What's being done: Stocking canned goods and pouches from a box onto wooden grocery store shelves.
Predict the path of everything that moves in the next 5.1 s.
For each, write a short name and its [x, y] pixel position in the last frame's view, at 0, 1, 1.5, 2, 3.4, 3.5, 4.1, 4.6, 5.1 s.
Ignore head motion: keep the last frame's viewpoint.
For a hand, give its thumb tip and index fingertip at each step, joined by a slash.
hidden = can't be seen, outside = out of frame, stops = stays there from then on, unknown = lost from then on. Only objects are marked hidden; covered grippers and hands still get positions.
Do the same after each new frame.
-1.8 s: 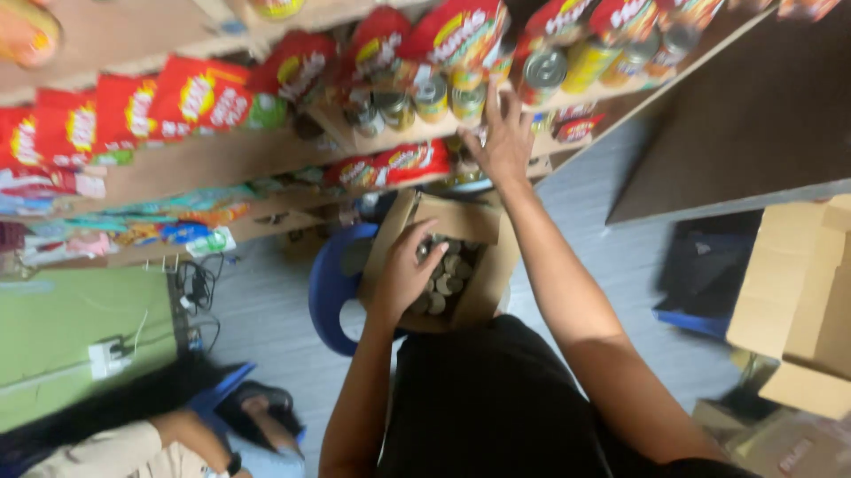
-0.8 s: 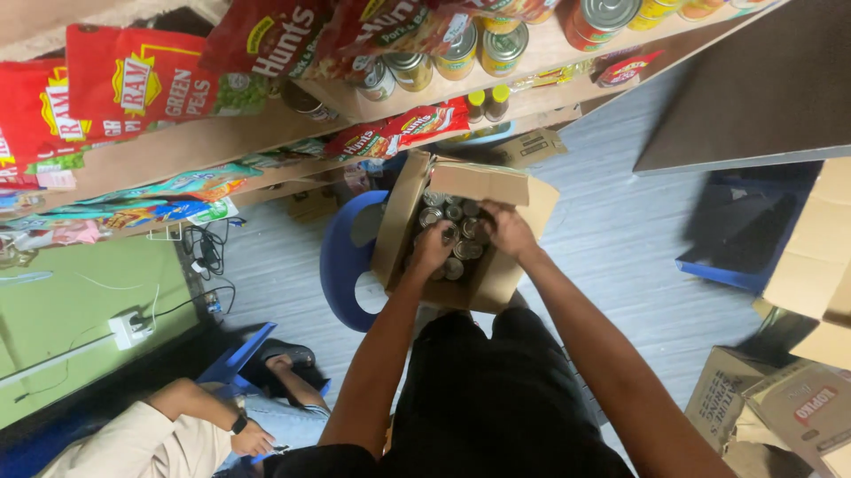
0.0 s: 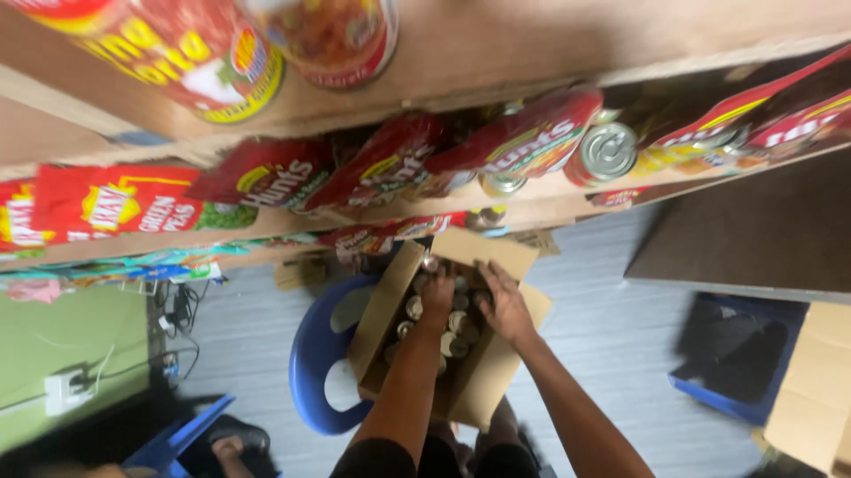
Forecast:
blue 555 tuna can: hidden [499, 244] outside outside outside outside outside outside outside
left hand: [445, 277]/[450, 259] [547, 356]/[524, 282] outside outside outside outside outside outside outside
right hand: [482, 301]/[484, 264] [516, 330]/[546, 263] outside [560, 25]/outside [563, 55]/outside [562, 50]/outside [556, 32]/outside [574, 19]/outside [559, 20]/outside

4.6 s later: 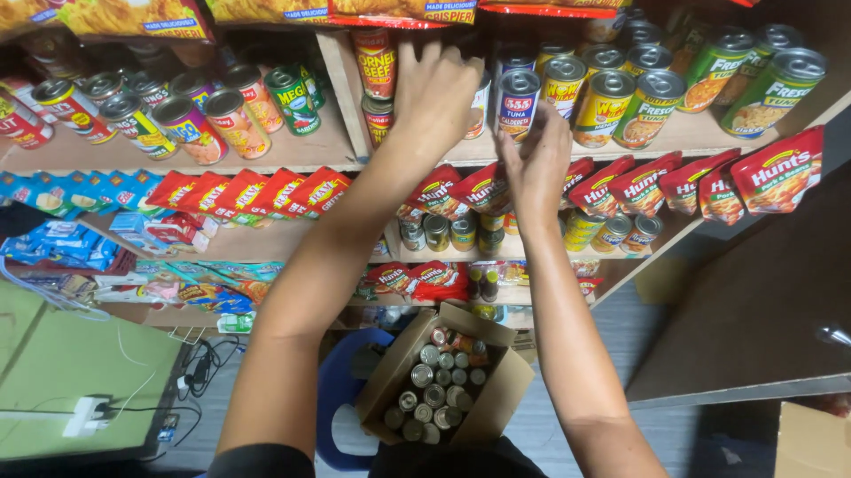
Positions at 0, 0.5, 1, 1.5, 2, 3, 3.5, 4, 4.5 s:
yellow Wow Ulam can: hidden hidden hidden hidden hidden hidden [470, 342] [508, 338] [522, 329]
left hand: [473, 114]/[471, 72] [464, 97]/[464, 73] [458, 81]/[460, 68] [477, 241]/[475, 205] [462, 372]/[458, 358] [477, 353]/[488, 341] [473, 350]/[469, 333] [488, 336]/[491, 310] [516, 329]/[518, 300]
right hand: [501, 132]/[537, 105] [497, 133]/[534, 101] [498, 130]/[528, 98] [498, 259]/[510, 234] [483, 397]/[480, 385] [483, 393]/[483, 379] [486, 398]/[486, 385] [525, 359]/[524, 336] [530, 359]/[532, 337]

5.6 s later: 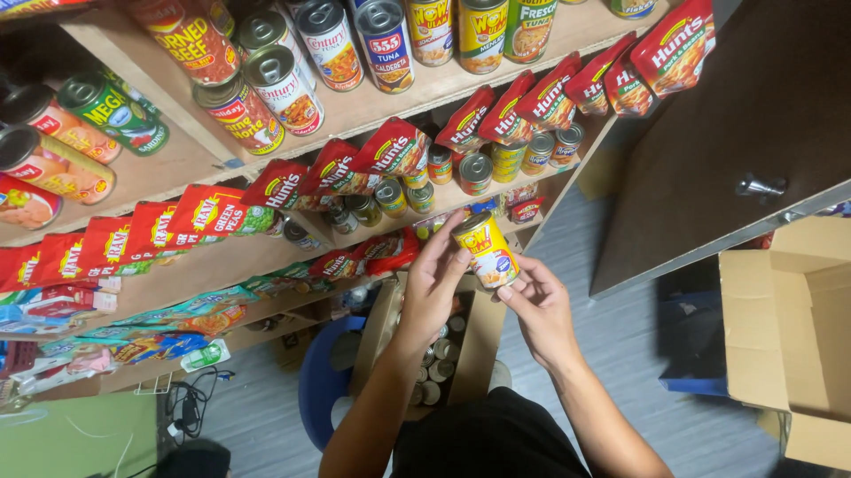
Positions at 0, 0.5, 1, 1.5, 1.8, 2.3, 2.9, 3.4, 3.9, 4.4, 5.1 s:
yellow Wow Ulam can: [485, 251] [479, 249] [481, 253] [453, 135] [441, 78] [441, 69] [437, 63] [431, 47] stops
left hand: [467, 253]/[462, 213] [480, 264]/[457, 211] [487, 274]/[462, 220] [461, 168]/[439, 105] [446, 116]/[435, 44] [443, 107]/[432, 31] [445, 102]/[437, 30] [450, 165]/[431, 105] [425, 350]/[418, 341] [424, 330]/[416, 315] [411, 309]/[416, 297]
right hand: [501, 288]/[502, 256] [491, 289]/[493, 254] [480, 292]/[502, 233] [448, 170]/[480, 112] [436, 121]/[467, 64] [444, 121]/[472, 70] [467, 63]/[486, 14] [466, 159]/[477, 121] [459, 356]/[453, 347] [455, 358]/[450, 345] [447, 353]/[451, 344]

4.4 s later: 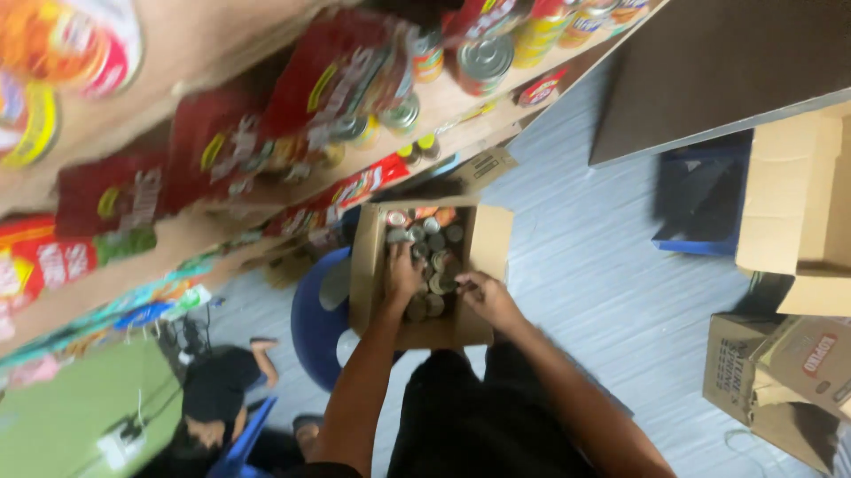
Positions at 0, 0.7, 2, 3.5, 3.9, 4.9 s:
Family sardines can: hidden hidden [412, 255] outside outside hidden
left hand: [423, 257]/[411, 240] [403, 227]/[407, 211] [426, 306]/[364, 256] outside outside unknown
right hand: [465, 293]/[458, 278] [457, 292]/[460, 280] [454, 275]/[473, 194] [204, 325]/[165, 272] [298, 340]/[257, 303] [3, 468]/outside

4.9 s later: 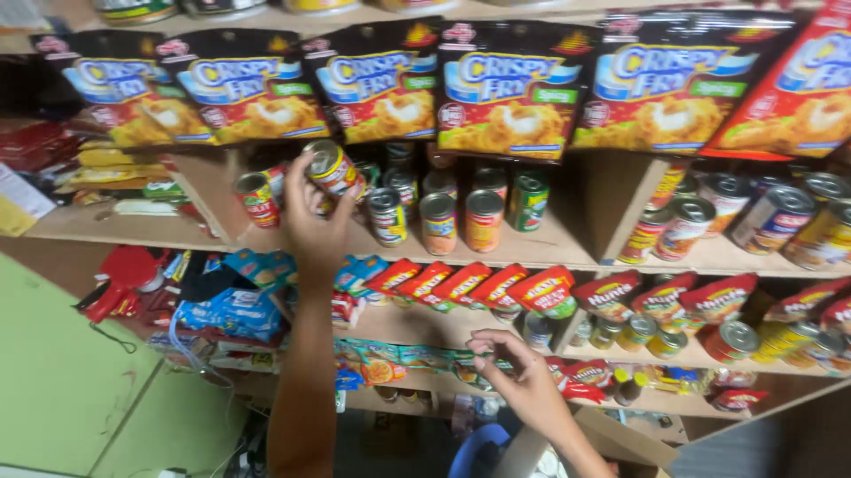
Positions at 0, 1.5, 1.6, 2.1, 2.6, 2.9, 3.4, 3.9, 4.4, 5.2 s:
Family sardines can: [335, 171] [310, 173] [325, 162] stops
orange-label can: [630, 433] [630, 433] [630, 433] [630, 433] [630, 433] [630, 436] [631, 443] [631, 449] [637, 401] [545, 205]
left hand: [355, 189]/[313, 153] [327, 172]/[298, 159] [341, 185]/[288, 157] [566, 429]/[563, 407] outside/[591, 477] [605, 474]/[622, 457] [606, 468]/[617, 457] outside/[603, 457] [598, 430]/[578, 386] [519, 293]/[490, 241]
right hand: [477, 363]/[473, 339] [460, 361]/[458, 337] [477, 365]/[476, 342] [589, 451]/[582, 444] outside outside outside outside [581, 444]/[595, 414] [527, 235]/[538, 197]

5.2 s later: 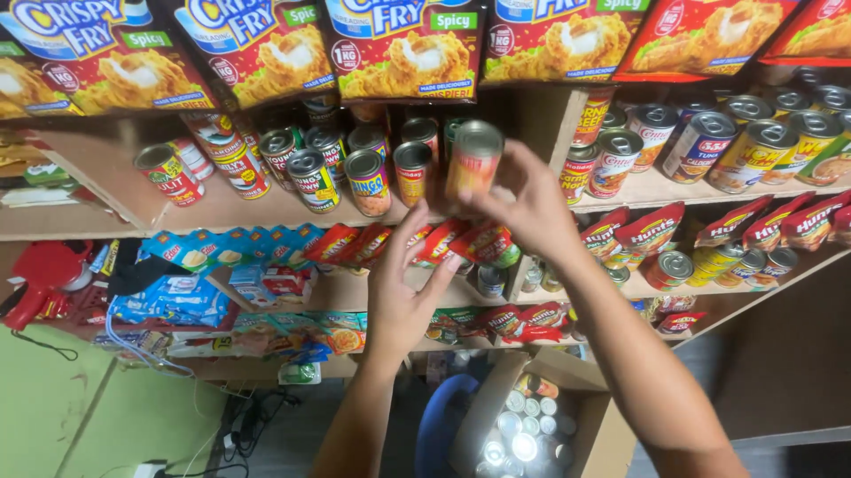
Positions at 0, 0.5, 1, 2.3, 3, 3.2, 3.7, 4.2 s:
orange-label can: [547, 388] [547, 388] [547, 388] [547, 388] [547, 388] [547, 388] [524, 373] [536, 368]
left hand: [456, 260]/[423, 205] [431, 278]/[417, 249] [431, 274]/[421, 248] [439, 292]/[428, 264] [516, 440]/[515, 423] [511, 436]/[508, 419] [496, 426]/[494, 413] [489, 429]/[486, 417]
right hand: [464, 196]/[476, 152] [449, 71]/[448, 49] [441, 44]/[436, 23] [463, 146]/[475, 106] [530, 446]/[528, 436] [524, 410]/[529, 405] [514, 371]/[533, 371] [526, 371]/[539, 369]

